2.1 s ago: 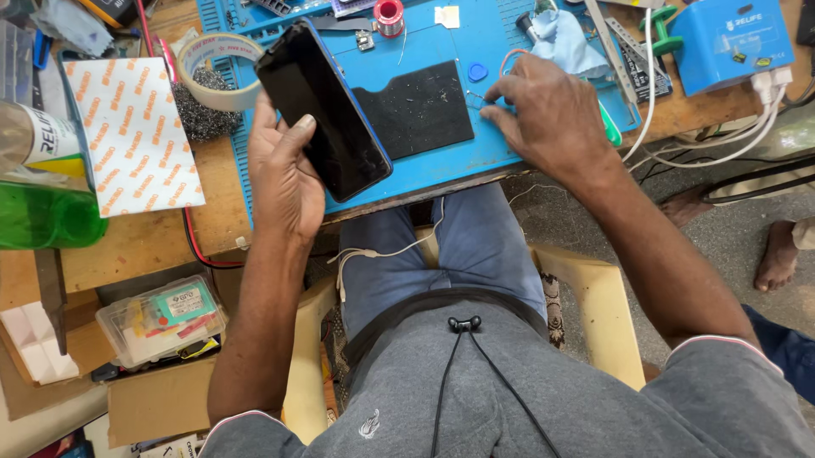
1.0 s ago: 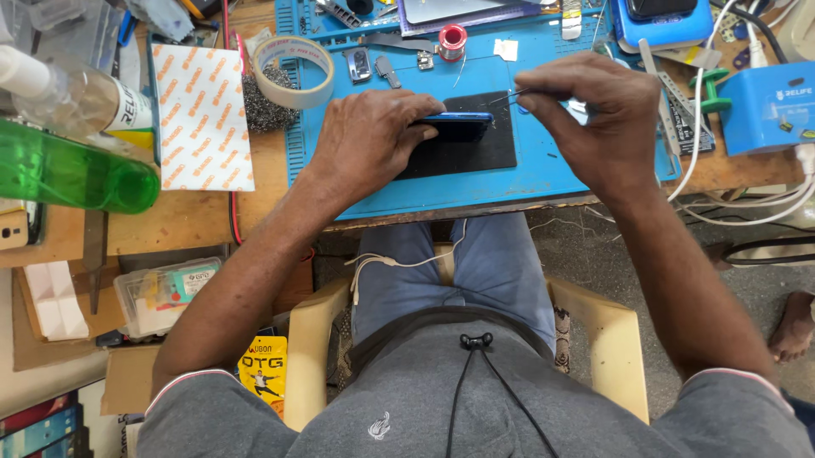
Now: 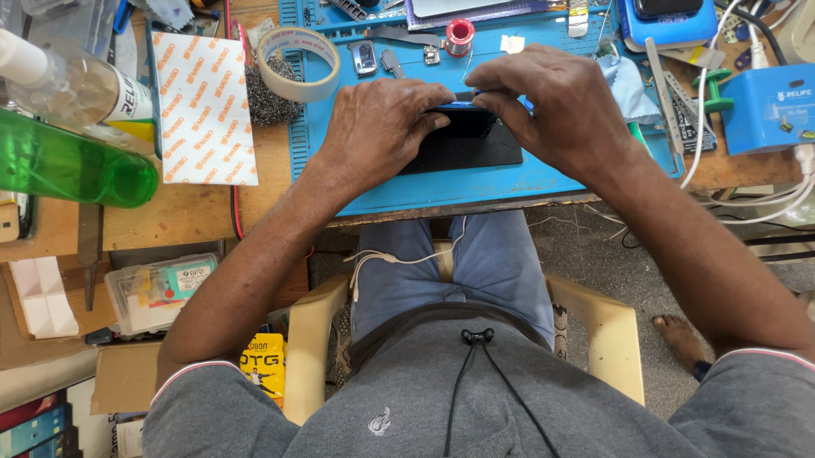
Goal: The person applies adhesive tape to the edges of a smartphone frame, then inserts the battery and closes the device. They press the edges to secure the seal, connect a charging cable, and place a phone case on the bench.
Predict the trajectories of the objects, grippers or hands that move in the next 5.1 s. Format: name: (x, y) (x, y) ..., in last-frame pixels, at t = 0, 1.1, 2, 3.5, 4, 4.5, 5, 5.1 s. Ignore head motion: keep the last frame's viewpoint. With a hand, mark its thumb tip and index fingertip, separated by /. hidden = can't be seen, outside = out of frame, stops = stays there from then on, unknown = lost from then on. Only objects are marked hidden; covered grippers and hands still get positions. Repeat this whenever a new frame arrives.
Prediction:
blue-edged black smartphone: (458, 117) (432, 74) hidden (401, 252) (379, 304) (384, 273) (357, 269) (366, 263)
white multi-head charging cable: (386, 257) (386, 257) (362, 266) (536, 353) (541, 374) (515, 396) (514, 397) (508, 408)
left hand: (447, 122)/(447, 100) (417, 46)/(422, 31) unknown
right hand: (484, 103)/(479, 85) (511, 139)/(515, 95) (381, 271)/(369, 257) (547, 279)/(531, 276) (538, 303)/(556, 296) (508, 324)/(528, 310) (532, 298)/(504, 303) (530, 305)/(501, 313)

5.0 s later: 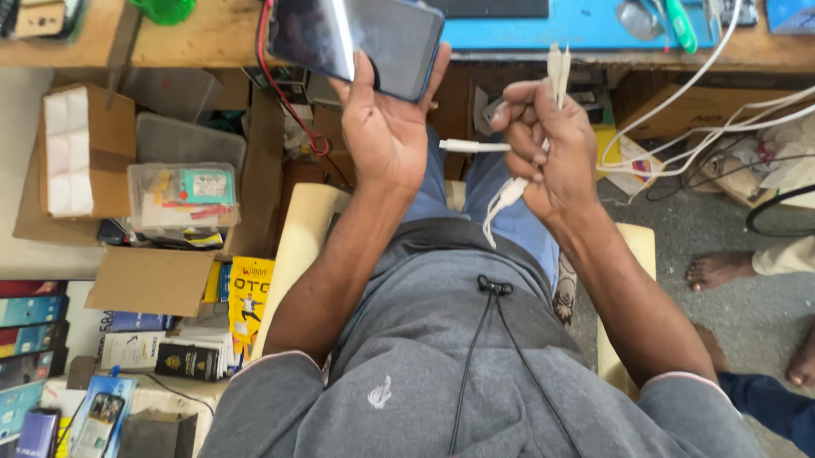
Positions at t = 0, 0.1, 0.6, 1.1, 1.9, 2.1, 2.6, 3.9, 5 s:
blue-edged black smartphone: (357, 38) (368, 40) (378, 39) (424, 74) (436, 87) (438, 88) (422, 77) (409, 64) outside
white multi-head charging cable: (511, 192) (501, 199) (500, 191) (524, 187) (536, 198) (537, 201) (540, 199) (528, 195) (437, 131)
left hand: (359, 57)/(355, 31) (363, 56)/(357, 29) (378, 52)/(369, 21) (417, 80)/(417, 38) (419, 91)/(442, 52) (421, 92)/(442, 51) (420, 90)/(413, 43) (433, 90)/(377, 37) outside
right hand: (543, 87)/(511, 96) (539, 91)/(506, 101) (467, 142)/(465, 128) (505, 111)/(492, 106) (506, 127)/(489, 122) (500, 132)/(487, 125) (504, 132)/(491, 117) (501, 124)/(489, 115) outside

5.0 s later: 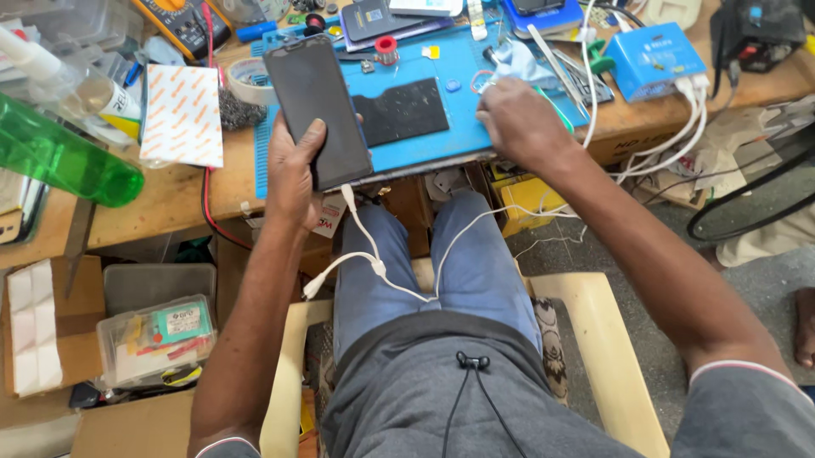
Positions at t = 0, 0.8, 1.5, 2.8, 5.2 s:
blue-edged black smartphone: (318, 112) (345, 70) (456, 36) (456, 43) (461, 44)
white multi-head charging cable: (378, 266) (367, 183) (437, 188) (441, 182) (445, 184)
roll of masking tape: (251, 80) (251, 80) (276, 75) hidden hidden
white sheet with orange print: (182, 114) (182, 114) (182, 114) (202, 102) hidden
left hand: (321, 119)/(315, 90) (336, 76)/(336, 52) (283, 71)/(270, 30) (200, 129)/(209, 35) unknown
right hand: (473, 107)/(482, 102) (472, 93)/(476, 69) (464, 85)/(465, 67) (472, 83)/(472, 64) (471, 88)/(475, 67)

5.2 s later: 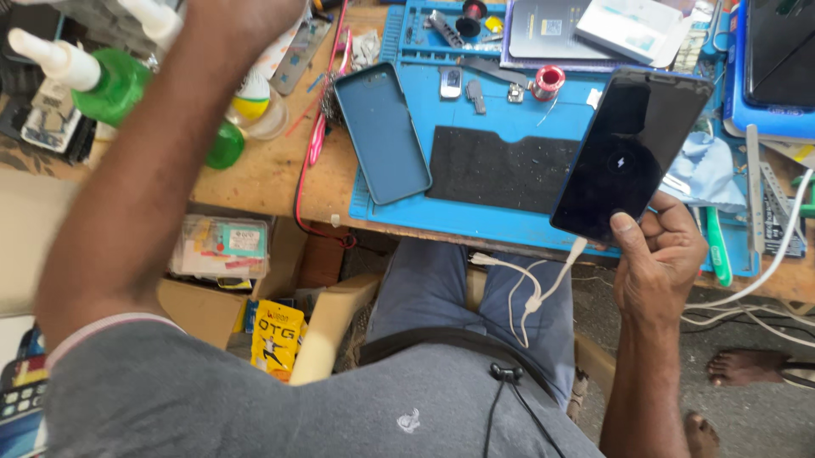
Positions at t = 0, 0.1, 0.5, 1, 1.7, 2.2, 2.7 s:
blue-edged black smartphone: (629, 158) (629, 157) (638, 155) (689, 195) (620, 176) (577, 177) (559, 179)
white multi-head charging cable: (534, 303) (532, 301) (531, 300) (578, 341) (552, 328) (555, 329) (536, 329)
dark teal phone case: (383, 132) (383, 132) (397, 122) (455, 178) (433, 159) stops
right hand: (614, 217)/(632, 190) (616, 215)/(630, 191) (629, 215)/(636, 189) (685, 254)/(688, 229) (631, 223)/(631, 202) (597, 220)/(599, 193) (574, 217)/(592, 191)

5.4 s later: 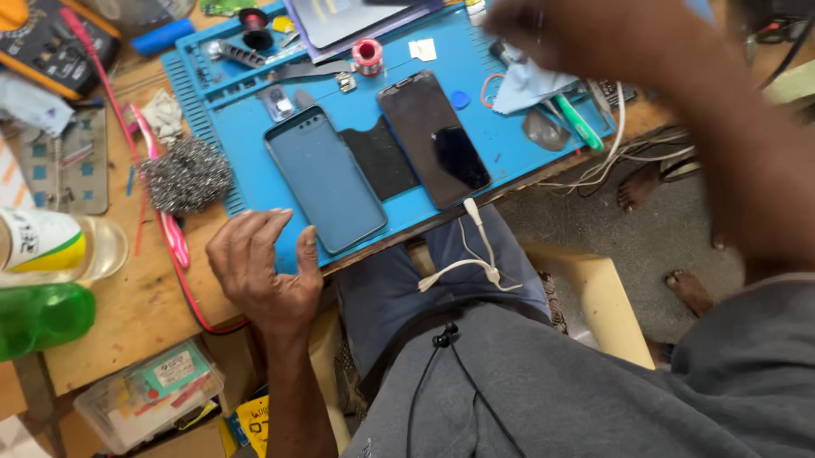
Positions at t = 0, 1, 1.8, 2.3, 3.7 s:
small white plastic box: hidden outside (400, 54) outside outside
left hand: (311, 227)/(286, 215) (317, 220)/(294, 206) (393, 152)/(341, 33) outside (354, 34)/outside
right hand: (500, 67)/(501, 57) outside (429, 80)/outside outside outside

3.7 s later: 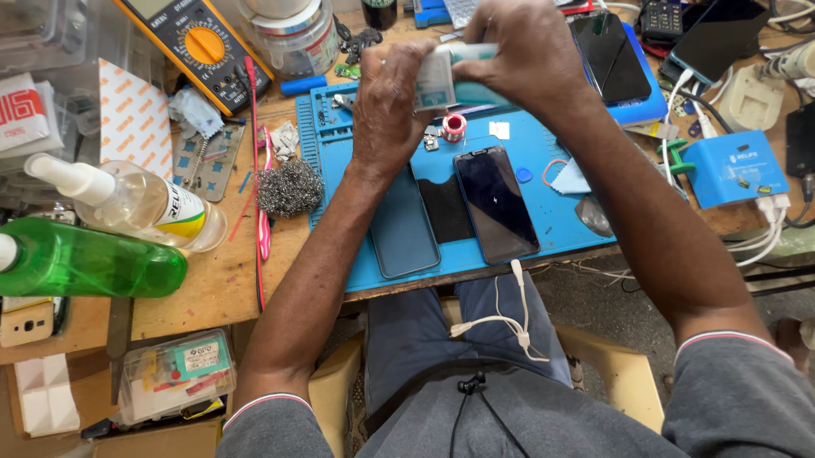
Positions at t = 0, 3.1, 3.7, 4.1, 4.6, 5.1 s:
blue-edged black smartphone: (495, 205) (515, 195) (505, 200) stops
small white plastic box: (436, 79) (368, 127) (349, 129) stops
left hand: (442, 111)/(428, 43) (379, 117)/(346, 122) (367, 243)/(347, 213) (356, 242)/(330, 223) (352, 238)/(333, 218) (353, 287)/(334, 276)
right hand: (456, 71)/(473, 39) (506, 242)/(542, 179) (647, 95)/(686, 53) outside (650, 86)/(706, 22) (557, 316)/(560, 315)

